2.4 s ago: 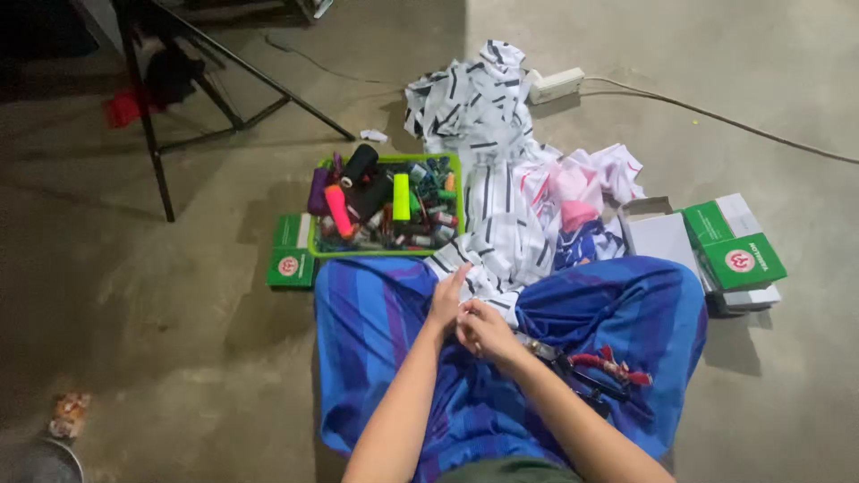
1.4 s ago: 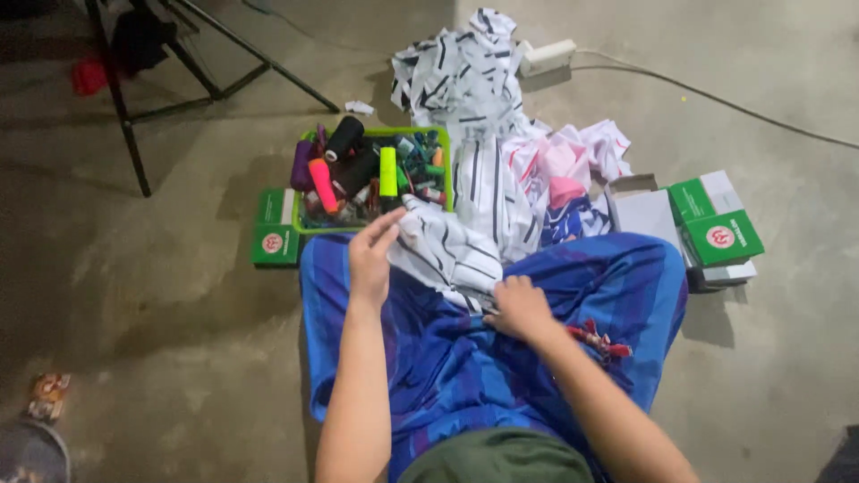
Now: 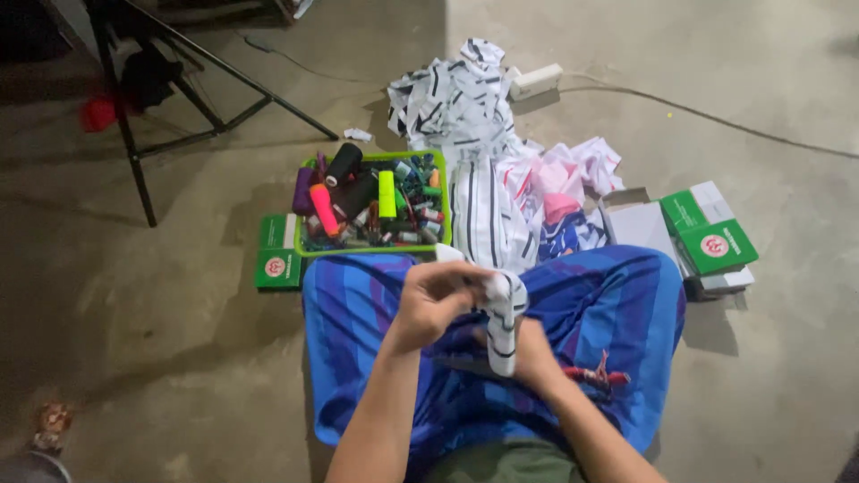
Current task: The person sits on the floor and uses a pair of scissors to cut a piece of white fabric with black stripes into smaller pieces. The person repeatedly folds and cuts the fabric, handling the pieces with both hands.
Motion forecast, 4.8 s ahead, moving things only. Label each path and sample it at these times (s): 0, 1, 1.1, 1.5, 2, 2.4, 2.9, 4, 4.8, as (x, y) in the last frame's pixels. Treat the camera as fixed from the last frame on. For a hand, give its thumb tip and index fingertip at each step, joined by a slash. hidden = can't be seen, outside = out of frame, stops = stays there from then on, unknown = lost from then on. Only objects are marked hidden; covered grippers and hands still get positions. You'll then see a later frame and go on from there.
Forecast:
white fabric piece with black stripes: (502, 311) (495, 313) (496, 313) (504, 287) (488, 319) (613, 118) (489, 238) (483, 231) (494, 231)
large black scissors: (557, 373) (557, 373) (557, 373) (557, 373) (557, 373) (557, 373) (557, 373) (582, 324) (519, 331)
left hand: (484, 298)/(495, 273) (457, 348)/(467, 344) (469, 339)/(474, 336) (515, 328)/(532, 308) (425, 313)/(450, 314) (522, 129)/(531, 106) (464, 273)/(472, 272) (473, 261)/(481, 261) (486, 260)/(490, 274)
right hand: (472, 355)/(479, 337) (549, 334)/(542, 299) (546, 328)/(559, 278) (520, 314)/(533, 264) (543, 332)/(532, 317) (675, 170)/(688, 181) (553, 295)/(549, 261) (551, 283)/(539, 274) (507, 352)/(492, 341)

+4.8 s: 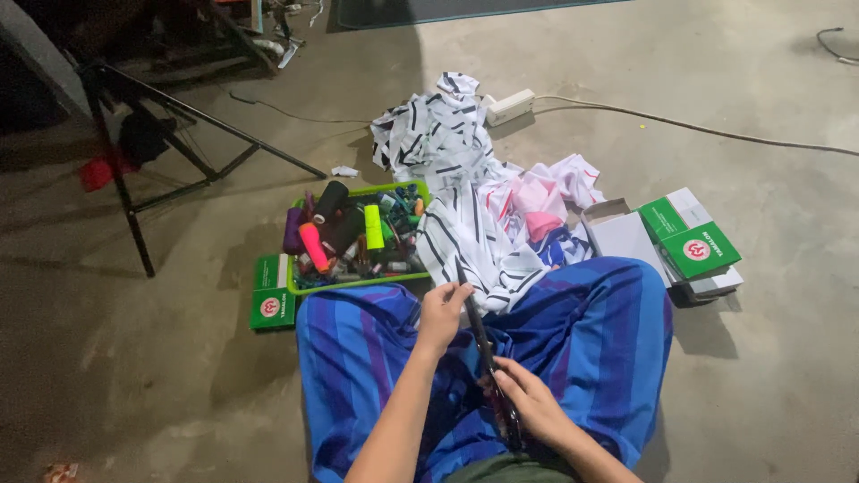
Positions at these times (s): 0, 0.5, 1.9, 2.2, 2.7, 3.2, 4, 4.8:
white fabric piece with black stripes: (475, 255) (475, 251) (463, 260) (468, 260) (476, 282) (480, 325) (504, 219) (480, 258)
large black scissors: (486, 356) (491, 362) (509, 347) (515, 343) (531, 299) (547, 276) (634, 174) (527, 340)
left hand: (469, 284)/(475, 297) (469, 285)/(475, 296) (451, 311)/(453, 303) (463, 314)/(466, 308) (495, 342)/(499, 325) (422, 330)/(437, 316) (444, 243)/(459, 206) (441, 227)/(450, 215)
right hand: (498, 374)/(483, 364) (502, 423)/(492, 366) (490, 383)/(498, 377) (488, 392)/(502, 374) (506, 345)/(532, 306) (552, 338)/(558, 302) (594, 243)/(620, 215) (559, 386)/(530, 353)

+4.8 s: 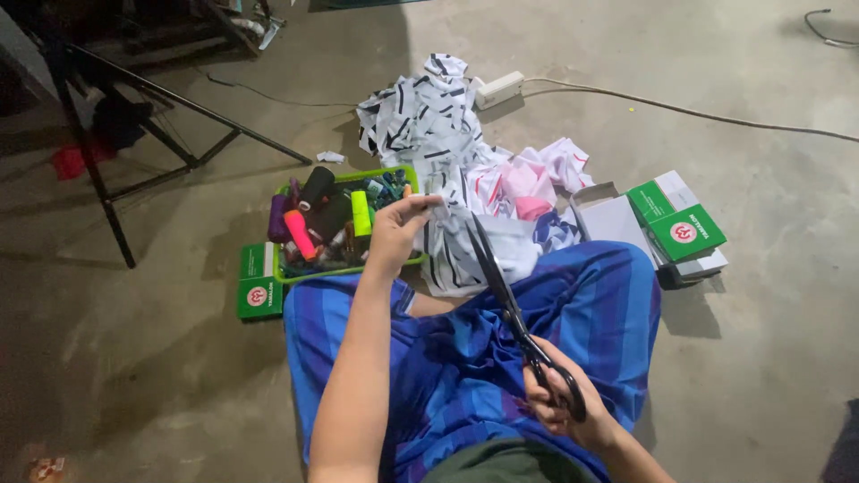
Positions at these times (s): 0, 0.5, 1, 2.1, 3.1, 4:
white fabric piece with black stripes: (470, 244) (459, 239) (461, 241) (462, 251) (462, 262) (456, 251)
large black scissors: (518, 326) (508, 336) (510, 338) (498, 331) (504, 337) (504, 344)
left hand: (431, 213)/(440, 201) (446, 222)/(435, 183) (451, 238)/(437, 186) (464, 261)/(437, 191) (456, 242)/(449, 197) (468, 269)/(443, 188)
right hand: (550, 371)/(521, 339) (549, 377)/(512, 371) (553, 394)/(518, 355) (518, 430)/(505, 348) (533, 420)/(513, 355) (527, 422)/(511, 357)

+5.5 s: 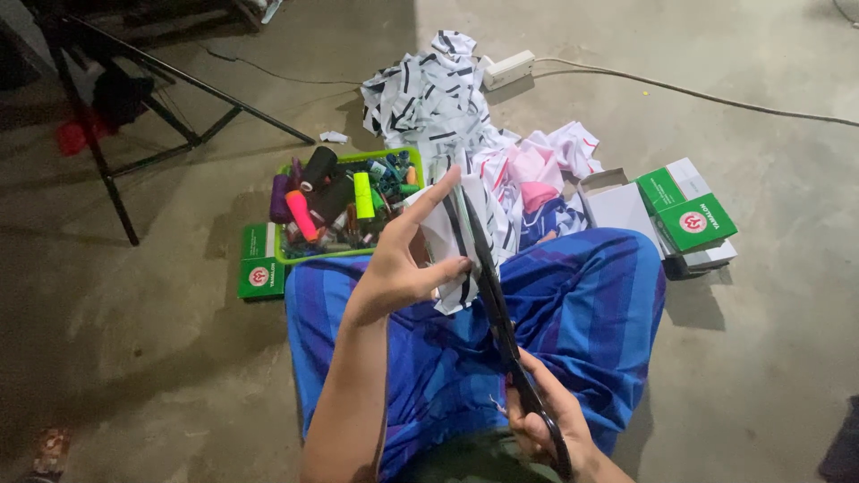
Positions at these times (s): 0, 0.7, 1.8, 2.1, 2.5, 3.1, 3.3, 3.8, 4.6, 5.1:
white fabric piece with black stripes: (459, 239) (459, 249) (455, 240) (455, 256) (448, 243) (457, 244) (459, 245) stops
left hand: (469, 262)/(455, 173) (460, 222)/(457, 175) (478, 274)/(456, 169) (458, 228)/(466, 183) (467, 252)/(454, 178) (483, 273)/(458, 170) (482, 273)/(455, 171) (486, 276)/(456, 169) (476, 261)/(462, 176) (480, 278)/(462, 177)

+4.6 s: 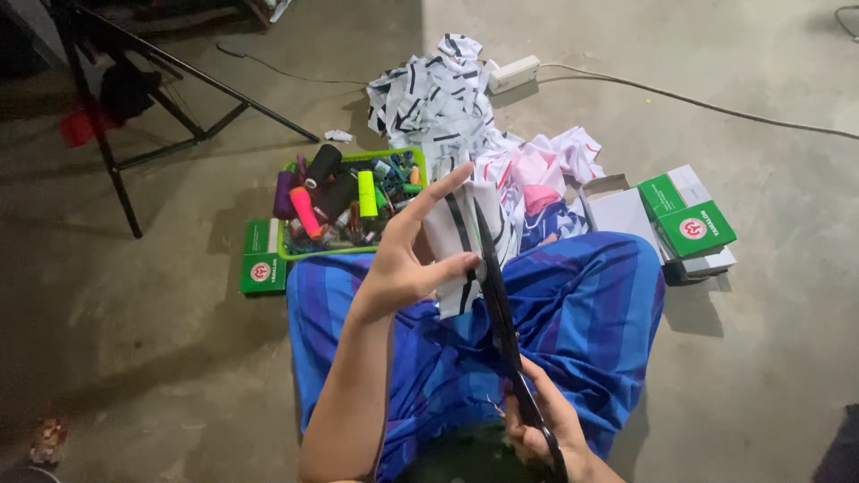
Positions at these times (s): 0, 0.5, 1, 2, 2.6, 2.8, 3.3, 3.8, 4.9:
white fabric piece with black stripes: (462, 241) (465, 244) (460, 248) (458, 247) (459, 250) (461, 251) (449, 265) (448, 252) (452, 253)
left hand: (479, 255)/(467, 171) (482, 273)/(467, 172) (478, 256)/(476, 182) (477, 263)/(454, 167) (481, 283)/(460, 178) (481, 282)/(463, 182) (448, 229)/(453, 193) (465, 261)/(452, 190) (467, 264)/(458, 187)
right hand: (526, 433)/(504, 355) (526, 434)/(506, 354) (513, 429)/(508, 354) (521, 432)/(504, 353) (520, 434)/(505, 355) (518, 430)/(504, 355) (512, 430)/(500, 356) (518, 432)/(500, 357) (508, 429)/(502, 354)

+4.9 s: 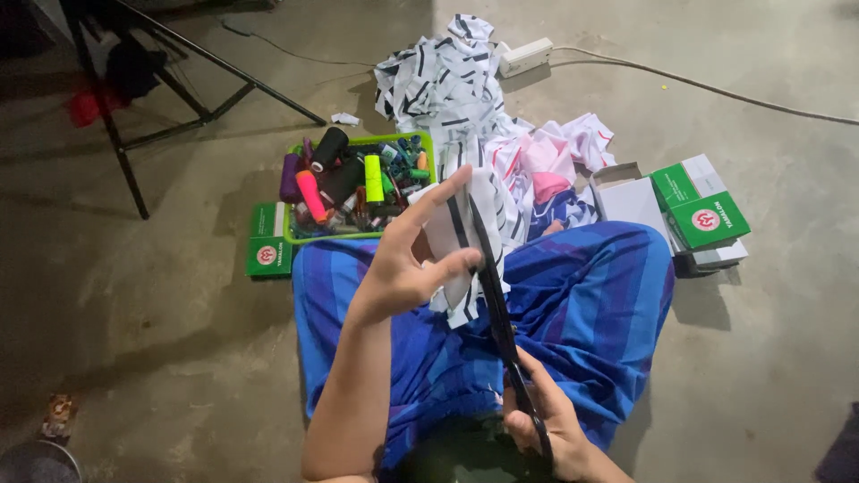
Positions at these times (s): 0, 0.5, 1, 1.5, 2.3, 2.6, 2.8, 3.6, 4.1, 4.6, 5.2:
white fabric piece with black stripes: (460, 241) (463, 239) (466, 244) (458, 258) (466, 246) (468, 247) (464, 247) (462, 247) (464, 248) (459, 265) (467, 249)
left hand: (476, 254)/(468, 174) (478, 250)/(455, 161) (493, 272)/(469, 166) (473, 234)/(480, 180) (488, 268)/(470, 161) (485, 271)/(471, 164) (480, 257)/(478, 171) (486, 265)/(470, 170) (490, 283)/(468, 168) (460, 227)/(462, 187) (491, 268)/(470, 169)

